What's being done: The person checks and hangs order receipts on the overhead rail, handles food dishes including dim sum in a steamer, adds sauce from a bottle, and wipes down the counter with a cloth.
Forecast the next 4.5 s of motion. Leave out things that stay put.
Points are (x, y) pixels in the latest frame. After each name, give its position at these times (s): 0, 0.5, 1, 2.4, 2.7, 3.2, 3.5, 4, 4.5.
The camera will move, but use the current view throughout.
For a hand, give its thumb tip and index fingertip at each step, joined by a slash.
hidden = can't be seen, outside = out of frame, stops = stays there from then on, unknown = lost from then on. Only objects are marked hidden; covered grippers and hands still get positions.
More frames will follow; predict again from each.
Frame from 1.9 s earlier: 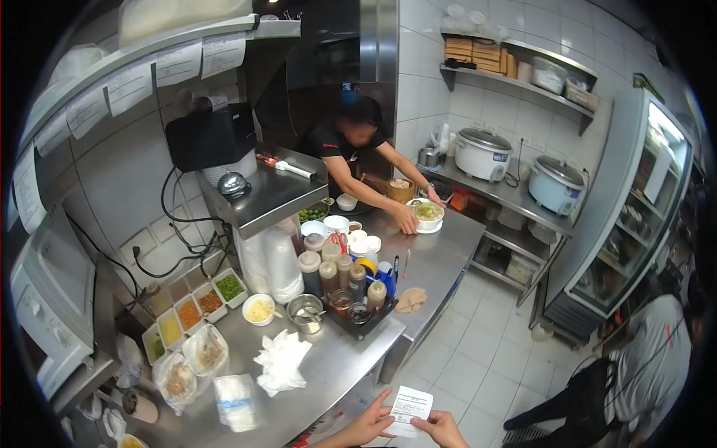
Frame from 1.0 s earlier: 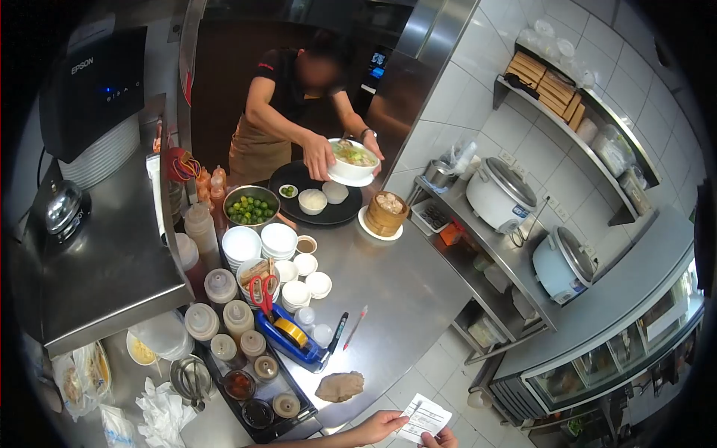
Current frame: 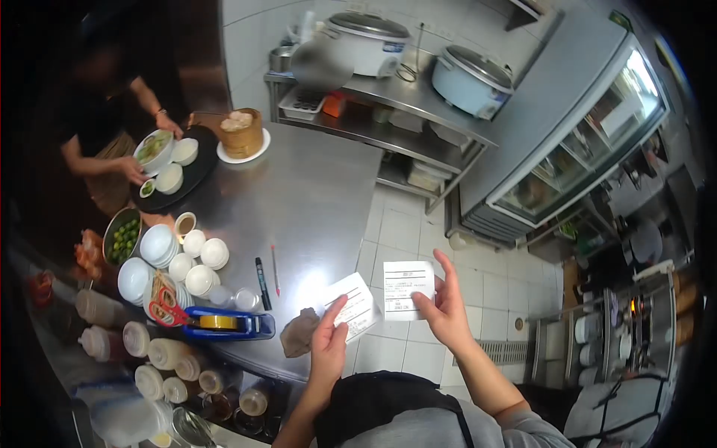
small white order slip: (408, 290) (467, 311) (534, 408) outside outside outside outside outside outside
small white order slip: (348, 306) (383, 315) (532, 390) (543, 439) (540, 434) (539, 417) (549, 417) (558, 435) (554, 435)
left hand: (347, 327)/(345, 299) (372, 322)/(376, 309) (527, 396)/(528, 393) (538, 440)/(545, 438) (536, 435)/(543, 432) (535, 418)/(542, 416) (545, 418)/(551, 416) (554, 437)/(560, 433) (550, 439)/(555, 433)
right hand: (416, 297)/(436, 253) (470, 329)/(467, 313) (536, 413)/(541, 402) outside outside outside outside outside outside

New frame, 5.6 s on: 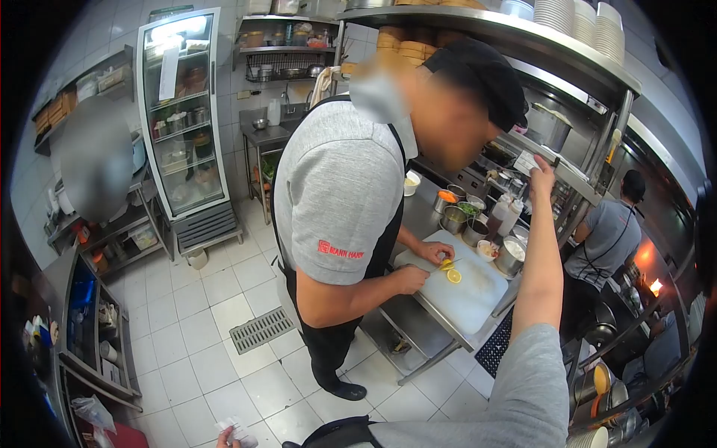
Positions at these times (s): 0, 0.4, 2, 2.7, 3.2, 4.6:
small white order slip: (237, 433) (267, 415) hidden hidden hidden hidden
left hand: (232, 441)/(230, 428) (256, 422)/(261, 412) unknown
right hand: (533, 169)/(535, 155) (474, 321)/(474, 308) unknown

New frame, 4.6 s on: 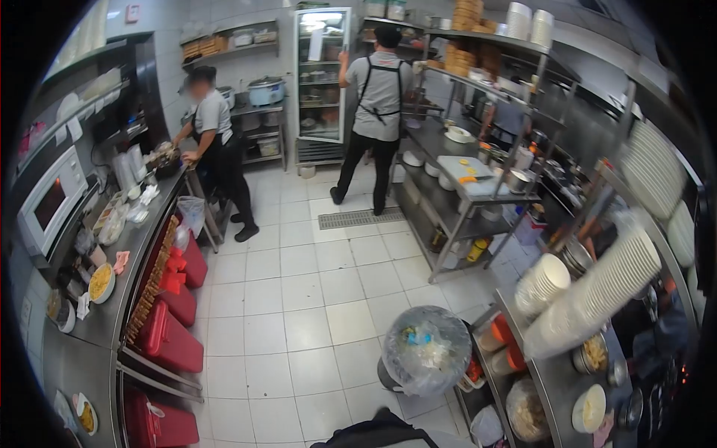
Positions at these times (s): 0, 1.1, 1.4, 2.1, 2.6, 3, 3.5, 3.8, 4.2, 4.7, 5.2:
pink cloth: (121, 261) (121, 261) (121, 261) (121, 261) (121, 261) (121, 260) (134, 226) (132, 225) (132, 225) (132, 225) (133, 235)
plastic pack of white napkins: (136, 214) (136, 214) (136, 214) (136, 214) (136, 214) (136, 214) (136, 214) (137, 211) (142, 205) (131, 194) (131, 194)
white bowl of fried rice: (101, 282) (101, 282) (101, 282) (101, 282) (101, 282) (101, 282) (101, 282) (101, 282) (101, 282) (101, 282) (110, 311)
left hand: (325, 422)/(326, 426) (294, 313)/(300, 321) (301, 289)/(306, 298) (236, 242)/(237, 243) (156, 211)/(156, 211) (122, 256)/(112, 261) (146, 225)/(140, 227) (136, 214)/(127, 220) (142, 206)/(138, 213) (110, 213)/(110, 216) (98, 315)/(102, 319)
right hand: (462, 399)/(464, 390) (373, 257)/(375, 259) (372, 226)/(373, 229) (278, 205)/(277, 206) (232, 200)/(232, 202) (179, 196)/(179, 198) (146, 205)/(143, 201) (152, 194)/(149, 192) (153, 193)/(149, 191) (145, 191)/(142, 188) (135, 238)/(127, 242)

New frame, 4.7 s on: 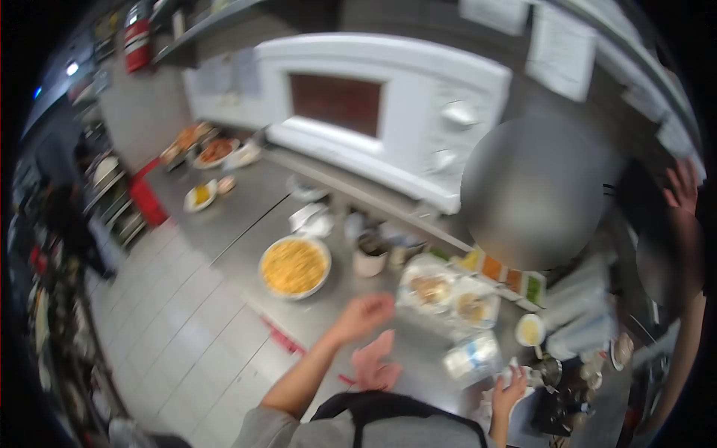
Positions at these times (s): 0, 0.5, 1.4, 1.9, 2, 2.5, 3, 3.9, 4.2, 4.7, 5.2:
pink cloth: (375, 363) (371, 352) (418, 371) (440, 381) (453, 376) (474, 363) (473, 377) stops
white bowl of fried rice: (295, 267) (298, 270) (356, 328) (374, 338) (383, 339) (407, 347) stops
left hand: (389, 310)/(392, 306) (251, 254)/(262, 257) (318, 323)/(328, 320) (334, 310)/(352, 309) (339, 318)/(357, 314) (385, 383)/(400, 384) (324, 410)/(313, 390) (420, 416)/(419, 410) (410, 420)/(409, 419) (409, 418)/(406, 412) (418, 415)/(419, 410)
right hand: (500, 379)/(511, 369) (352, 360)/(351, 338) (407, 371)/(410, 363) (431, 387)/(431, 379) (451, 385)/(447, 378) (467, 378)/(461, 367) (439, 400)/(440, 385) (440, 401)/(441, 388) stops

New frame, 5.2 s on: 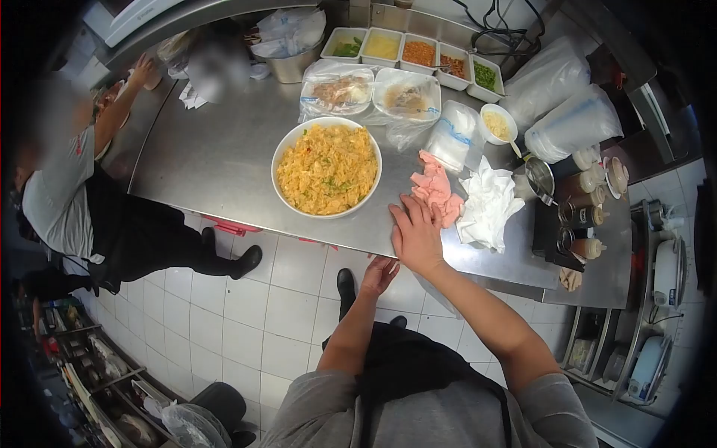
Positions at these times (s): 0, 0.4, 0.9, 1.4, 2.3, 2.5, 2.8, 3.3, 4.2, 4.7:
white bowl of fried rice: (326, 168) (326, 168) (326, 168) (326, 168) (329, 171) (327, 169) (329, 171) (378, 194) (585, 255) (620, 270)
wooden clothespin: (392, 259) (391, 260) (303, 264) (267, 126) (291, 128) stops
left hand: (390, 256)/(390, 250) (387, 265)/(381, 260) (296, 270)/(294, 269) (258, 123)/(256, 118) (259, 147)/(282, 143) (259, 149)/(284, 145) (258, 162)/(288, 158) (275, 174)/(330, 173) unknown

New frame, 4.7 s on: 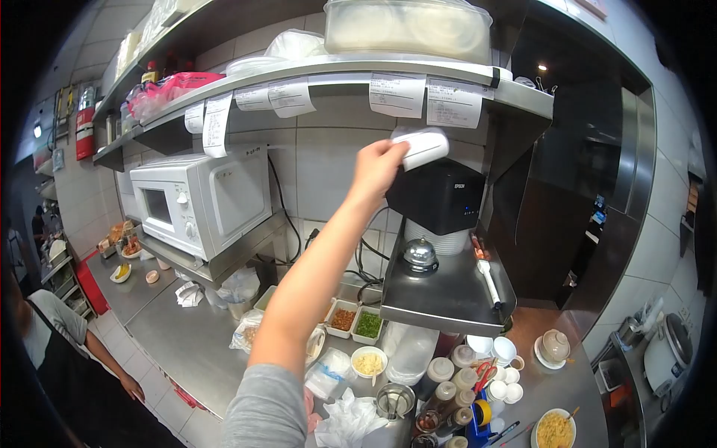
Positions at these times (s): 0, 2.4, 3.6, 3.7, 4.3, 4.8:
long curled strip of printed receipts: hidden hidden (327, 153) (345, 157) (367, 149) (280, 145)
printed order receipt: (397, 95) (397, 95) (421, 96) (428, 98) (432, 90) (432, 90)
printed order receipt: (291, 97) (291, 97) (314, 91) (339, 92) (353, 95) (368, 92)

